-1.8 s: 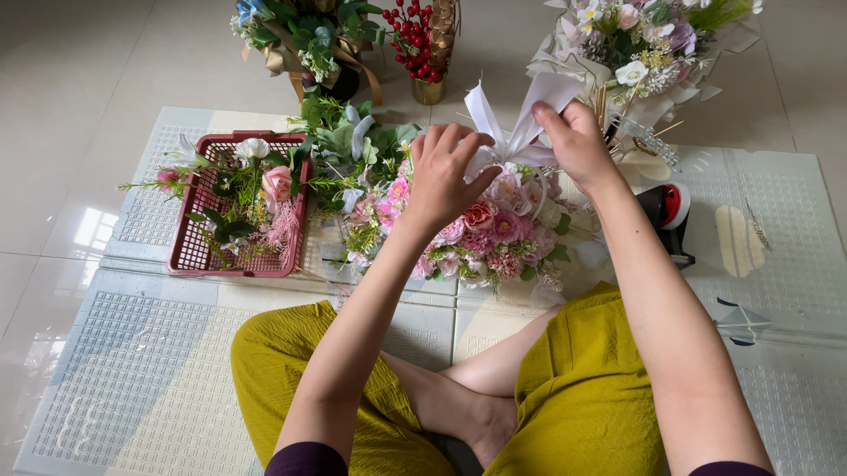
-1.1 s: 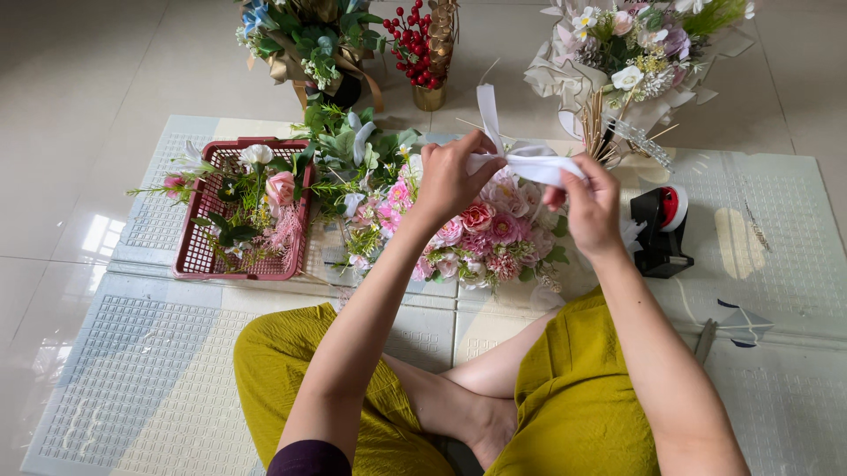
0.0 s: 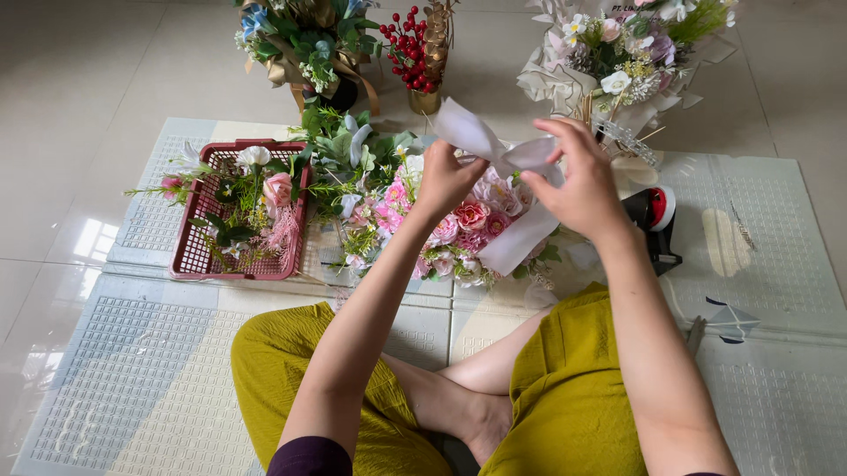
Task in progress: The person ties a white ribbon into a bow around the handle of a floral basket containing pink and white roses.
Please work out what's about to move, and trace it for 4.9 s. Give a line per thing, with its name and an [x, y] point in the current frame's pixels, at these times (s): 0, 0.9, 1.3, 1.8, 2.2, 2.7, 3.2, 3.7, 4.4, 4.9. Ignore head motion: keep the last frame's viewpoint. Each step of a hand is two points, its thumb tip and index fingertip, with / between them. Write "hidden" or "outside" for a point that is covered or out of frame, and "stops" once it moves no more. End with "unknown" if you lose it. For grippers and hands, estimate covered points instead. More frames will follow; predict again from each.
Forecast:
white satin ribbon: [506, 159] [486, 130] [451, 152] [528, 153] [520, 167] [499, 169] [497, 172] [507, 162] [501, 150] [495, 162]
left hand: [487, 160]/[490, 150] [460, 159]/[445, 113] [403, 111]/[381, 86] [424, 183]/[427, 183] [462, 230]/[463, 217] [484, 214]/[459, 197] [452, 194]/[458, 192] [463, 214]/[465, 212] [469, 200]/[478, 173] [471, 209]/[464, 169]
right hand: [525, 174]/[537, 124] [510, 149]/[523, 86] [512, 174]/[511, 161] [627, 131]/[627, 134] [646, 211]/[646, 215] [555, 221]/[549, 193] [520, 178]/[514, 177] [531, 146]/[526, 153] [537, 134]/[534, 114] [570, 122]/[554, 122]

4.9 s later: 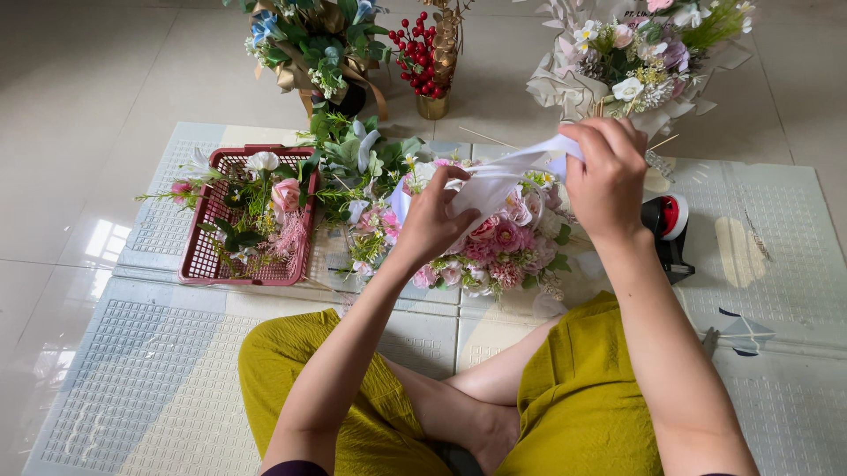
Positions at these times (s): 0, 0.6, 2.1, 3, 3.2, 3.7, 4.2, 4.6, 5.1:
white satin ribbon: [503, 172] [500, 195] [509, 158] [506, 154] [507, 154] [506, 143] [504, 141] [508, 148] [502, 149]
left hand: [478, 218]/[472, 179] [460, 235]/[455, 232] [494, 133]/[486, 113] [493, 131]/[487, 100] [493, 129]/[487, 102] [497, 131]/[495, 97] [506, 144]/[487, 106] [510, 153]/[506, 144] [507, 147]/[504, 128]
right hand: [580, 131]/[564, 131] [529, 208]/[527, 204] [549, 126]/[549, 124] [543, 118]/[543, 102] [537, 119]/[536, 104] [523, 116]/[522, 113] [505, 124]/[516, 122] [512, 130]/[542, 132] [502, 163]/[502, 137]

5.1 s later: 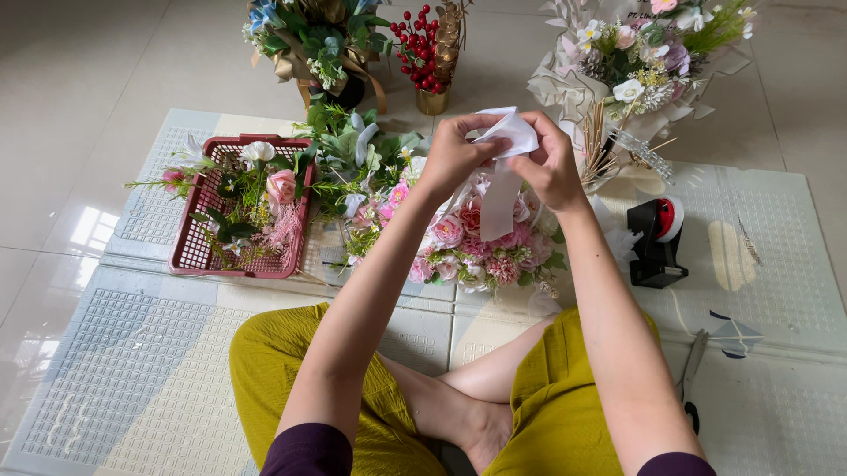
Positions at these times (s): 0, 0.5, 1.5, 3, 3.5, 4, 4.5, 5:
white satin ribbon: [506, 145] [511, 152] [505, 155] [510, 161] [515, 165] [515, 152] [499, 160] [500, 155]
right hand: [505, 160]/[507, 133] [544, 116]/[538, 130] [507, 166]/[507, 163] [523, 170]/[530, 109] [531, 172]/[527, 113] [558, 157]/[548, 163] [503, 164]/[513, 155] [526, 159]/[519, 156]

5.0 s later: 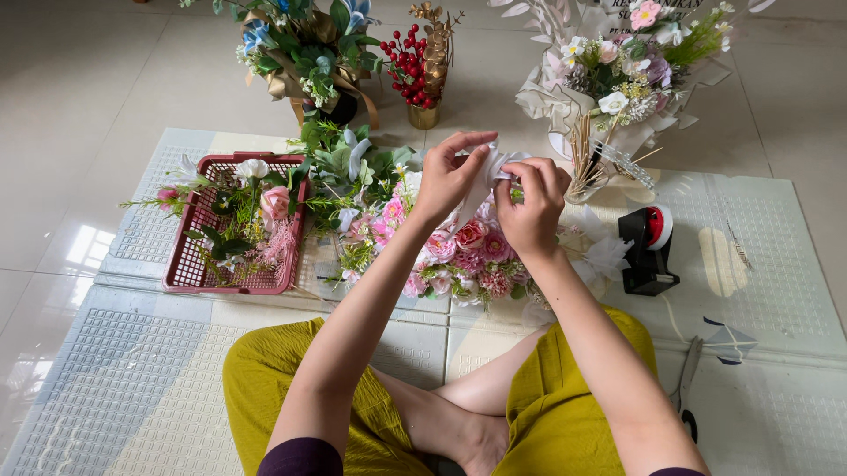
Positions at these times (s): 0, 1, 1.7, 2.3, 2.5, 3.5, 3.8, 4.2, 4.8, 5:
white satin ribbon: [487, 169] [494, 189] [499, 184] [494, 181] [496, 180] [489, 185] [488, 185] [491, 190] [489, 191] [490, 184]
left hand: [485, 147]/[494, 133] [444, 180]/[445, 158] [475, 158]/[460, 169] [452, 151]/[444, 167] [440, 171]/[439, 167] [483, 212]/[483, 205] [476, 223]/[475, 225] [478, 225]/[479, 211] [477, 210]/[477, 208] [476, 201]/[468, 207]
right hand: [512, 173]/[504, 170] [559, 208]/[553, 217] [558, 186]/[549, 196] [555, 171]/[556, 184] [556, 178]/[555, 188] [527, 193]/[535, 169] [509, 193]/[515, 188] [497, 224]/[501, 213] [482, 209]/[486, 205] [484, 201]/[487, 198]

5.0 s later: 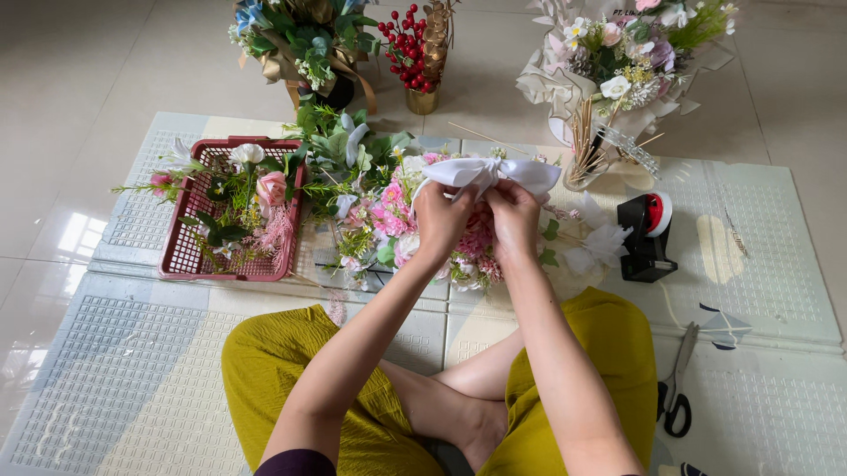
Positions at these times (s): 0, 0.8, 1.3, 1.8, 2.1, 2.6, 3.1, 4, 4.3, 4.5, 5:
left hand: [477, 187]/[468, 193] [464, 166]/[469, 158] [461, 155]/[463, 152] [454, 132]/[454, 146] [445, 128]/[449, 140] [469, 153]/[459, 148] [454, 123]/[448, 142] [484, 180]/[469, 170] stops
right hand: [484, 187]/[488, 184] [490, 168]/[491, 159] [494, 172]/[493, 177] [480, 178]/[485, 159] [527, 179]/[560, 146] [543, 172]/[540, 184] [565, 152]/[560, 167] [491, 184]/[502, 173] [505, 173]/[510, 176] [515, 171]/[507, 175] [516, 172]/[509, 184]

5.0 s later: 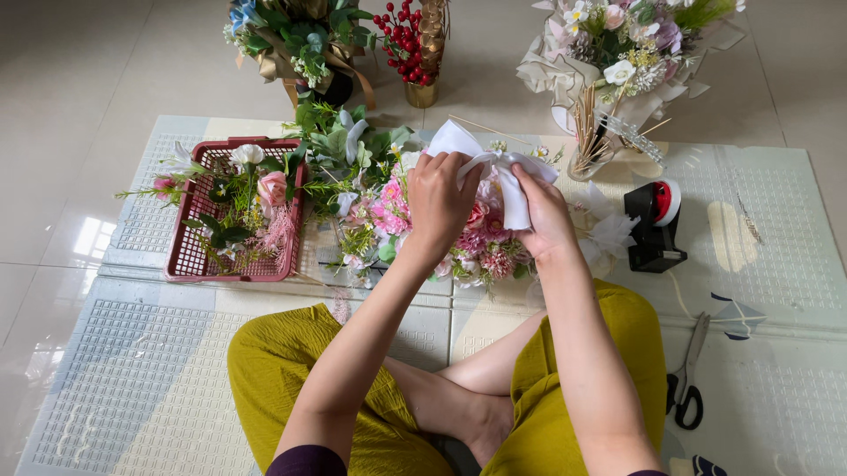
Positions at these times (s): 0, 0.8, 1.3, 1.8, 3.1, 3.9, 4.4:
left hand: [480, 170]/[468, 168] [451, 176]/[458, 182] [466, 178]/[459, 180] [436, 198]/[415, 193] [447, 144]/[435, 149] [444, 119]/[444, 124] [436, 124]/[432, 132]
right hand: [515, 165]/[508, 177] [493, 158]/[489, 147] [495, 155]/[490, 149] [517, 150]/[519, 127] [557, 131]/[546, 148] [554, 110]/[550, 128] [560, 109]/[556, 124]

